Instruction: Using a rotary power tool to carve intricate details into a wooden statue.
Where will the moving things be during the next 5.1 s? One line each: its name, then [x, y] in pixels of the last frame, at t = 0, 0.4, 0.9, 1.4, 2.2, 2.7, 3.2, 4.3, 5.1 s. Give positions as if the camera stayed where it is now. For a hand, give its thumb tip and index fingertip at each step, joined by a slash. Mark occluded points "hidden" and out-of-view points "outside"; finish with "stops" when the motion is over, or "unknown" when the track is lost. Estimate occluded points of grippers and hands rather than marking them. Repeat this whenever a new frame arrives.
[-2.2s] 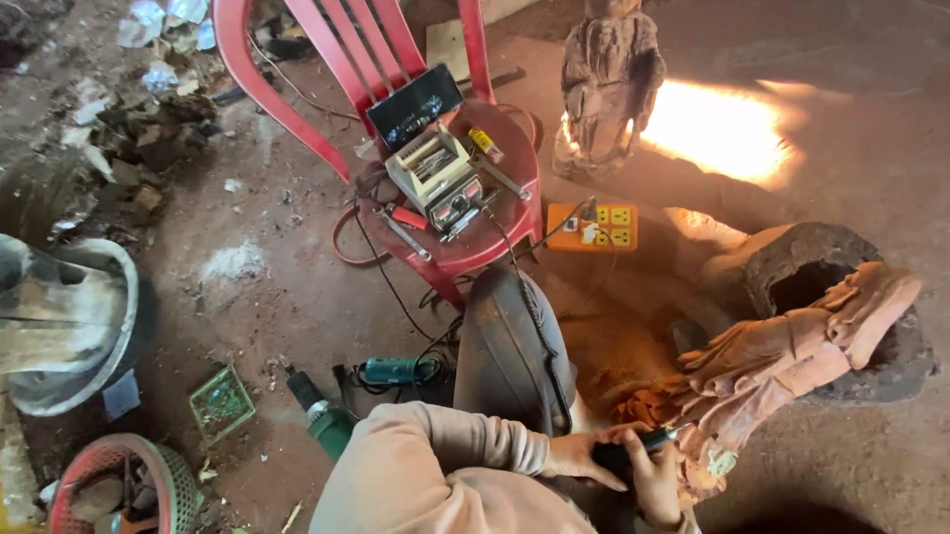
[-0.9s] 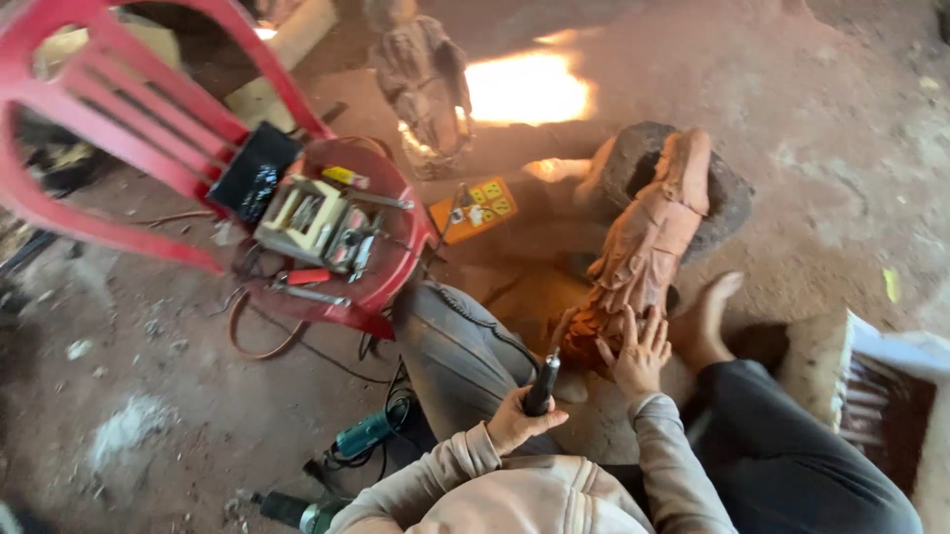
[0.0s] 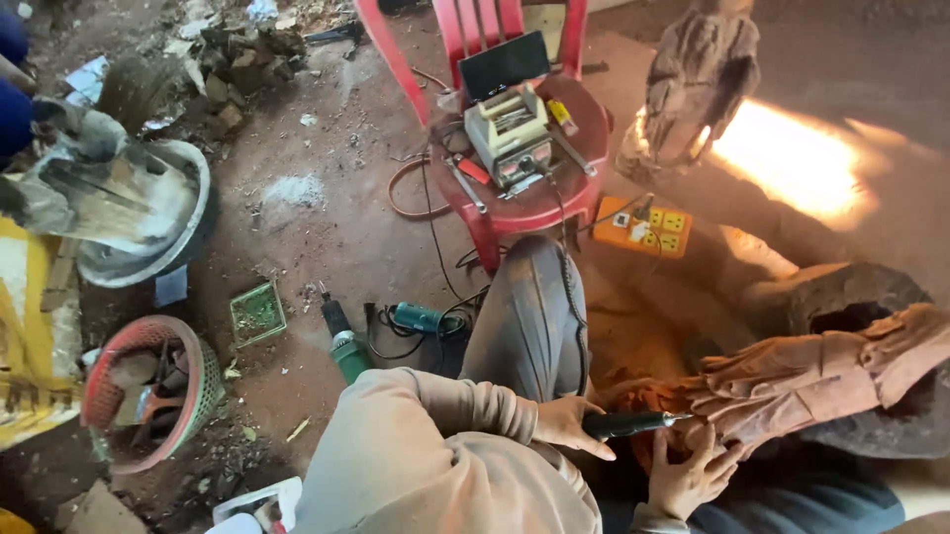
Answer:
black rotary carving handpiece: [626, 423] [620, 431] [619, 428] [620, 414] [409, 293] [491, 312] [496, 306] [561, 319] [652, 454]
reddish carved wooden statue: [802, 383] [797, 383] [786, 397] [790, 399] [787, 396] [808, 404] [824, 405] [800, 406] [825, 393]
left hand: [605, 457]/[601, 443] [601, 460]/[592, 450] [598, 458]/[590, 448] [606, 429]/[601, 420] [494, 289]/[474, 288] [540, 329]/[522, 330] [548, 329]/[523, 336] [584, 355]/[568, 348] [616, 475]/[623, 463]
right hand: [660, 431]/[711, 428] [662, 434]/[710, 429] [668, 448]/[720, 445] [662, 442]/[727, 442] [666, 439]/[727, 437] [671, 446]/[731, 441] [675, 445]/[745, 440] [656, 437]/[717, 438] [658, 448]/[643, 438]

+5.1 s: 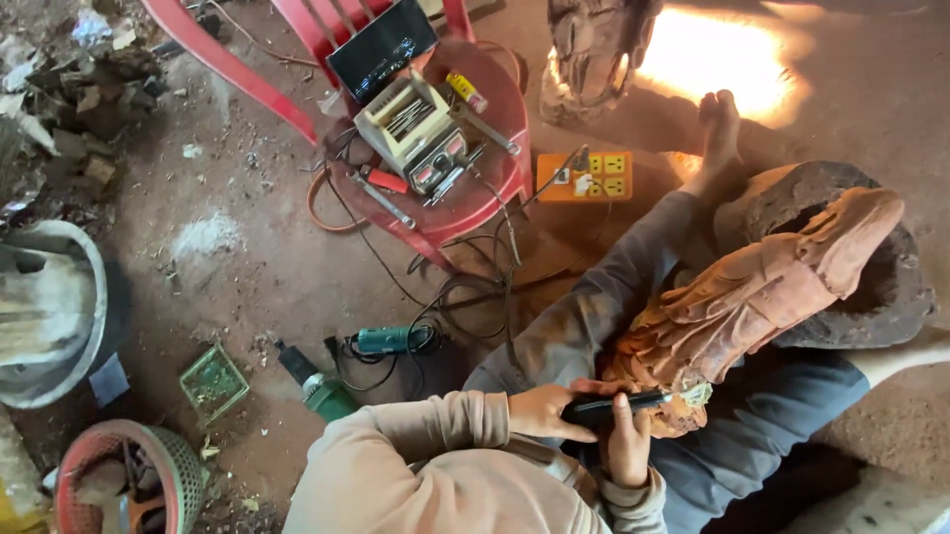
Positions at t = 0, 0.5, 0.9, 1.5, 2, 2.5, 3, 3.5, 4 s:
left hand: [585, 439]/[591, 421] [538, 306]/[541, 285] [468, 183]/[478, 165] [461, 170]/[465, 160] [460, 171]/[470, 161] [466, 163]/[478, 151] [465, 169]/[475, 156] [461, 166]/[478, 150] [459, 167]/[483, 147]
right hand: [620, 398]/[604, 391] [657, 398]/[634, 387] [626, 394]/[603, 388] [625, 382]/[603, 377] stops

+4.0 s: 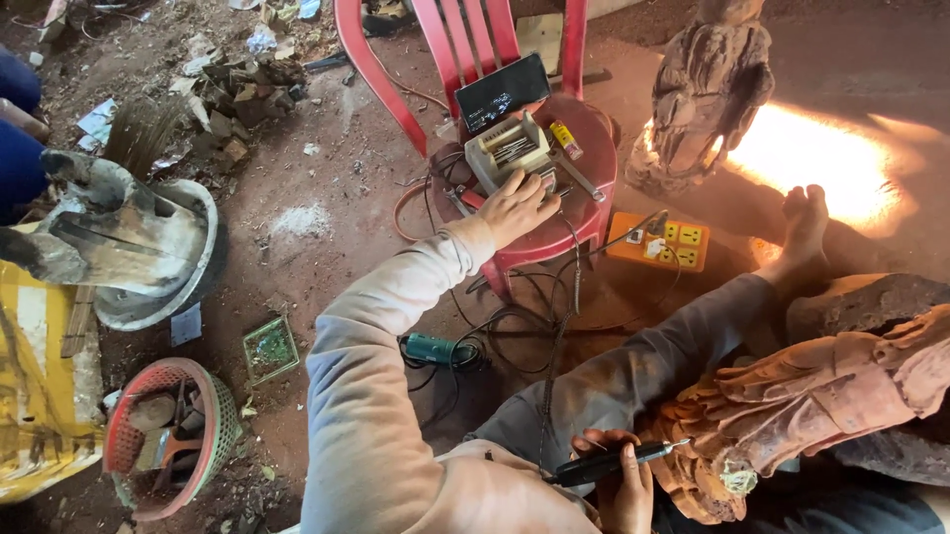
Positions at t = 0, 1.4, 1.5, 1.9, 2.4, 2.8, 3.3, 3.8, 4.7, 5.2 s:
black rotary carving handpiece: [612, 461] [610, 457] [610, 458] [617, 460] [639, 459] [627, 454] [618, 428] [650, 420] [657, 414] [656, 410]
left hand: [527, 203]/[554, 190] [532, 198]/[552, 190] [530, 201]/[552, 191] [577, 307]/[607, 296] [617, 453]/[638, 404] [604, 451]/[625, 429] [616, 443]/[646, 430] [637, 419]/[662, 422] [653, 416]/[676, 421] [649, 411]/[672, 415]
right hand: [632, 445]/[609, 434] [631, 445]/[609, 432] [630, 447]/[608, 434] [641, 449]/[620, 434] [654, 455]/[641, 440] [635, 454]/[607, 435] [627, 431]/[609, 419] [668, 426]/[645, 421] [674, 426]/[655, 416] [675, 421]/[655, 408]

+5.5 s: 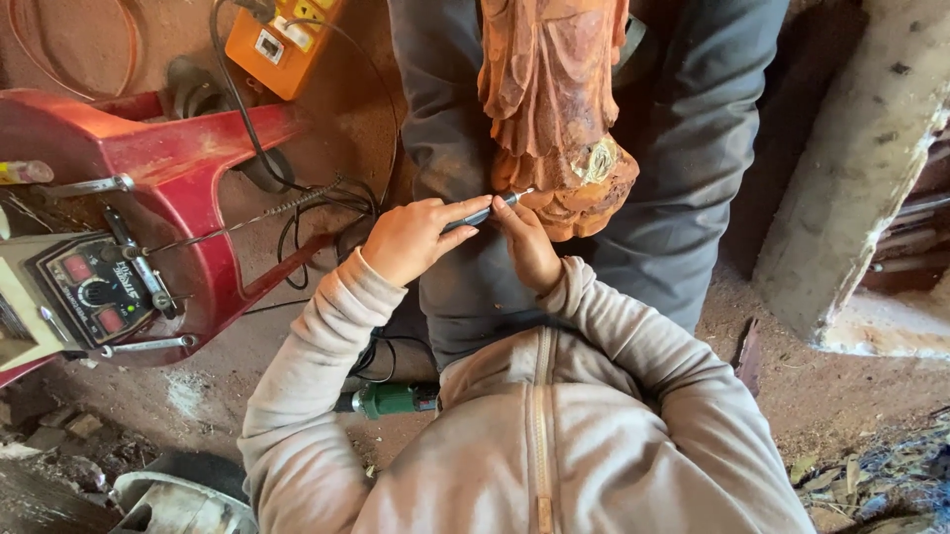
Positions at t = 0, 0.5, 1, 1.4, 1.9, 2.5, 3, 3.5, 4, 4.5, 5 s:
black rotary carving handpiece: [475, 214] [495, 233] [490, 238] [492, 232] [500, 228] [492, 214] [491, 216] [507, 243] [518, 244] [518, 250] [512, 251]
left hand: [469, 229]/[488, 198] [492, 252]/[505, 219] [487, 255]/[497, 220] [490, 255]/[495, 215] [495, 249]/[504, 213] [487, 236]/[498, 201] [486, 239]/[496, 202] [506, 273]/[503, 229] [515, 275]/[509, 233] stops
right hand: [494, 196]/[474, 202] [514, 217]/[498, 217] [508, 215]/[495, 225] [501, 212]/[489, 227] [514, 206]/[498, 223] [510, 195]/[493, 216] [509, 198]/[495, 215] [508, 224]/[508, 245] [515, 224]/[523, 253] [516, 229]/[528, 261] [506, 227]/[525, 262]

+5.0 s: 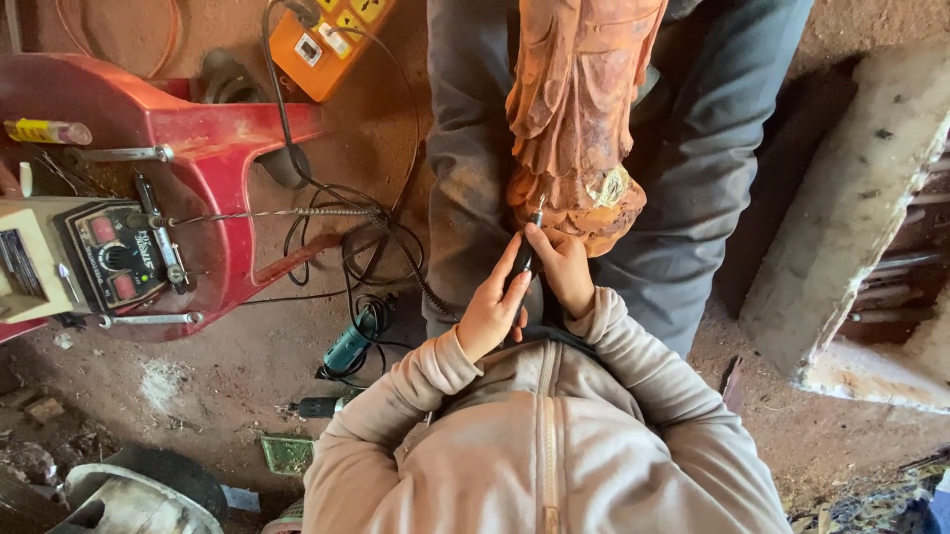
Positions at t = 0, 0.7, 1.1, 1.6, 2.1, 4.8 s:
black rotary carving handpiece: [525, 252] [516, 271] [513, 282] [507, 282] [525, 301] [566, 238]
left hand: [526, 276]/[518, 237] [511, 302]/[507, 262] [506, 319]/[501, 271] [496, 327]/[488, 275] [496, 322]/[499, 282] [590, 308]/[606, 280]
right hand: [523, 227]/[536, 264] [520, 244]/[517, 265] [531, 237]/[523, 252] [521, 229]/[512, 244] [528, 220]/[514, 245] unknown

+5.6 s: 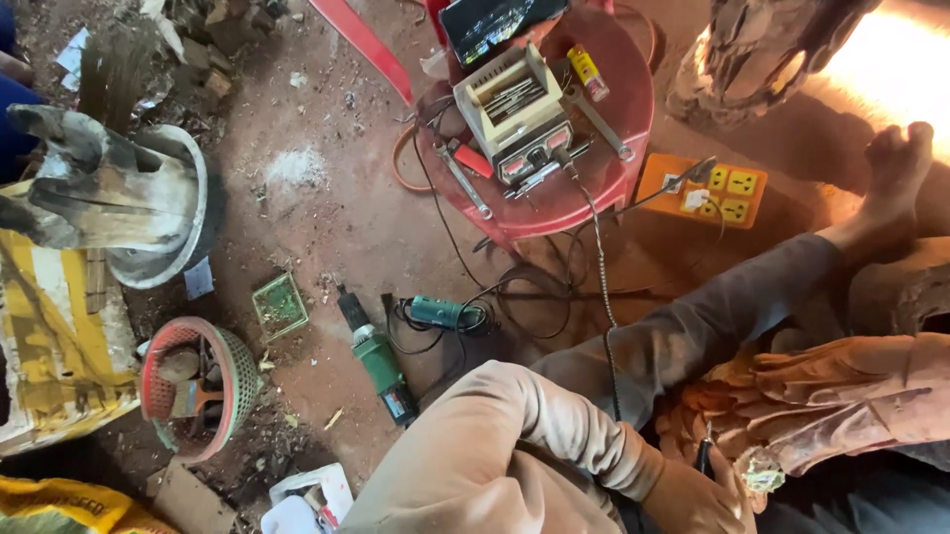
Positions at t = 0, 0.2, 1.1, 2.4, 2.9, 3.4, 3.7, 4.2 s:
black rotary carving handpiece: [702, 461] [703, 465] [681, 516] [637, 448] [644, 445] [645, 449] [648, 457] [639, 449]
left hand: [711, 512]/[705, 515] [715, 473]/[724, 456] outside [648, 486]/[646, 482] [649, 486]/[641, 480] [642, 489]/[635, 483] [630, 498]/[632, 495] [618, 481]/[627, 482]

